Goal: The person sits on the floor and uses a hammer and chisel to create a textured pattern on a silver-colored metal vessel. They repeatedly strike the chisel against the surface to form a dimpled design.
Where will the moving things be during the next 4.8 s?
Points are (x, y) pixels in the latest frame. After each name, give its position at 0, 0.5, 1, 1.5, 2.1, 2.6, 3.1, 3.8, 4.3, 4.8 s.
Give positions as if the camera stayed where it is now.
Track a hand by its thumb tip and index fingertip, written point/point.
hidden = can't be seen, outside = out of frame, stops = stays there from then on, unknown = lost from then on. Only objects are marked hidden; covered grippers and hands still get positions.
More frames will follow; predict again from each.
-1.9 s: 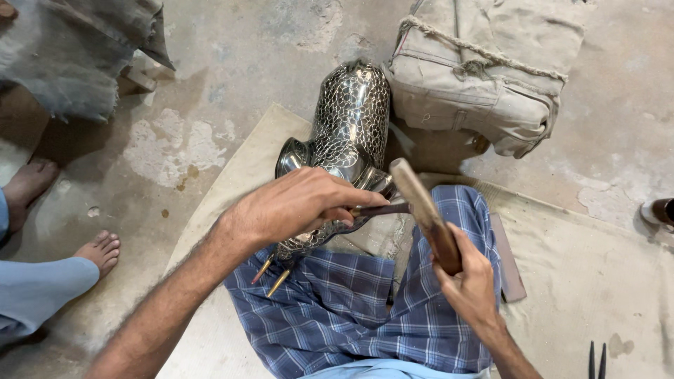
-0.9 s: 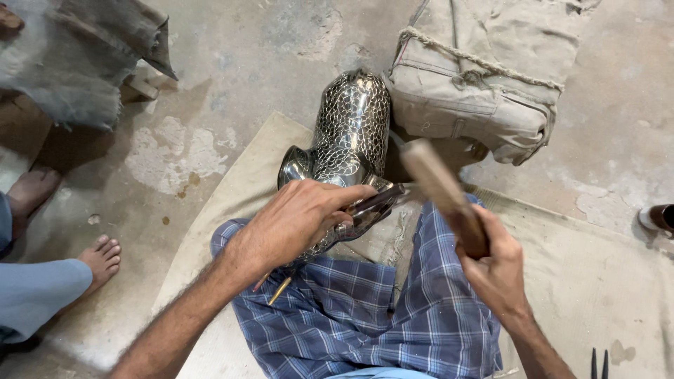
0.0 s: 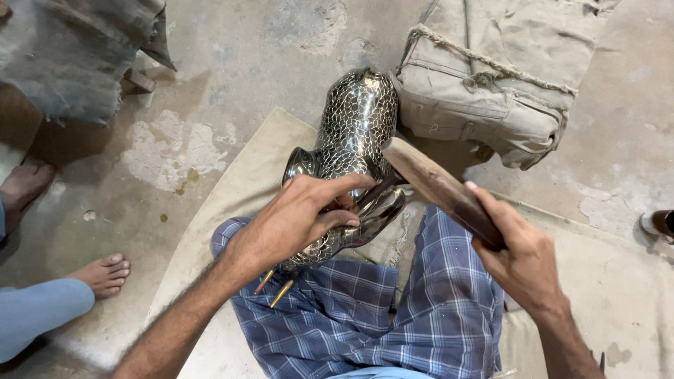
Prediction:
dark metal chisel: (371, 194) (379, 192) (388, 208) (383, 207) (356, 172) (342, 166) (326, 165) (335, 167) stops
flat wooden mallet stick: (453, 200) (457, 221) (475, 219) (485, 246) (440, 174) (447, 151) (454, 154) (454, 97) (458, 147) (453, 119)
left hand: (356, 222)/(372, 184) (358, 219)/(379, 182) (356, 225)/(389, 203) (357, 226)/(386, 200) (348, 207)/(351, 168) (341, 201)/(339, 162) (340, 195)/(323, 163) (344, 199)/(333, 157) (340, 196)/(328, 153) (342, 200)/(335, 158)
right hand: (473, 237)/(478, 192) (473, 260)/(476, 212) (462, 261)/(483, 221) (460, 264)/(478, 233) (467, 213)/(444, 156) (469, 190)/(441, 133) (465, 190)/(439, 137) (465, 144)/(450, 78) (473, 178)/(439, 130) (471, 159)/(452, 105)

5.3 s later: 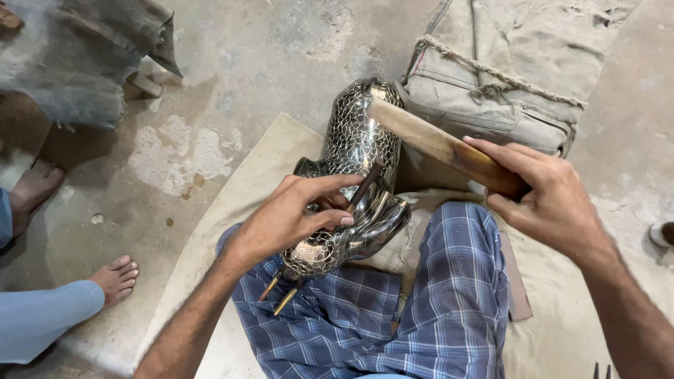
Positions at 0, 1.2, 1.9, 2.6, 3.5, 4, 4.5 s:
engraved metal elephant figure: (351, 175) (351, 175) (349, 203) (354, 197) (356, 196) (401, 169) (382, 202)
dark metal chisel: (363, 186) (210, 273) hidden hidden hidden hidden hidden
flat wooden mallet stick: (472, 161) (533, 281) (540, 311) stops
cloth-covered stool tied with rope: (498, 91) (498, 91) (523, 76) (520, 22) stops
left hand: (352, 220)/(364, 177) (228, 275)/(222, 267) (324, 280)/(287, 252) (324, 280)/(288, 251) (317, 280)/(286, 251) (302, 206)/(289, 176) (300, 119)/(304, 81)
right hand: (480, 196)/(473, 146) (520, 294)/(539, 272) (467, 142)/(462, 110) (431, 117)/(425, 108) (386, 77)/(374, 95) (513, 82)/(484, 96) (500, 243)/(477, 233)

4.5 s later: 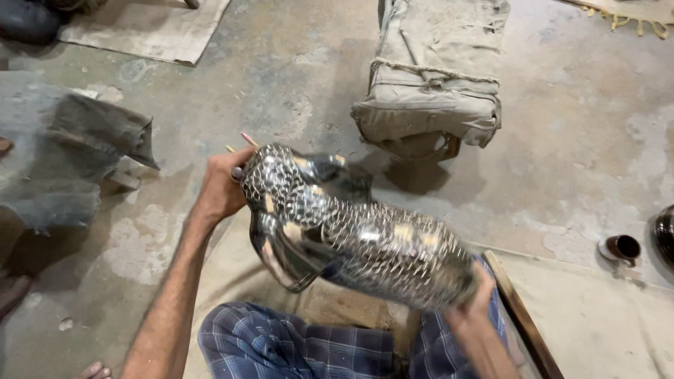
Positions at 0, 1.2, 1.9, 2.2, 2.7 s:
engraved metal elephant figure: (353, 237) (349, 257) (352, 280) stops
dark metal chisel: hidden hidden (193, 283) (246, 274) (226, 212)
flat wooden mallet stick: (523, 318) (523, 318) (520, 321) (524, 324) (538, 304)
left hand: (271, 179)/(269, 147) (263, 239)/(260, 208) (213, 284)/(206, 266) (262, 274)/(249, 259) (239, 224)/(244, 213)
right hand: (474, 259)/(453, 254) (449, 247)/(434, 247) (505, 278)/(508, 266) (526, 314)/(543, 303) (545, 311)/(543, 314)

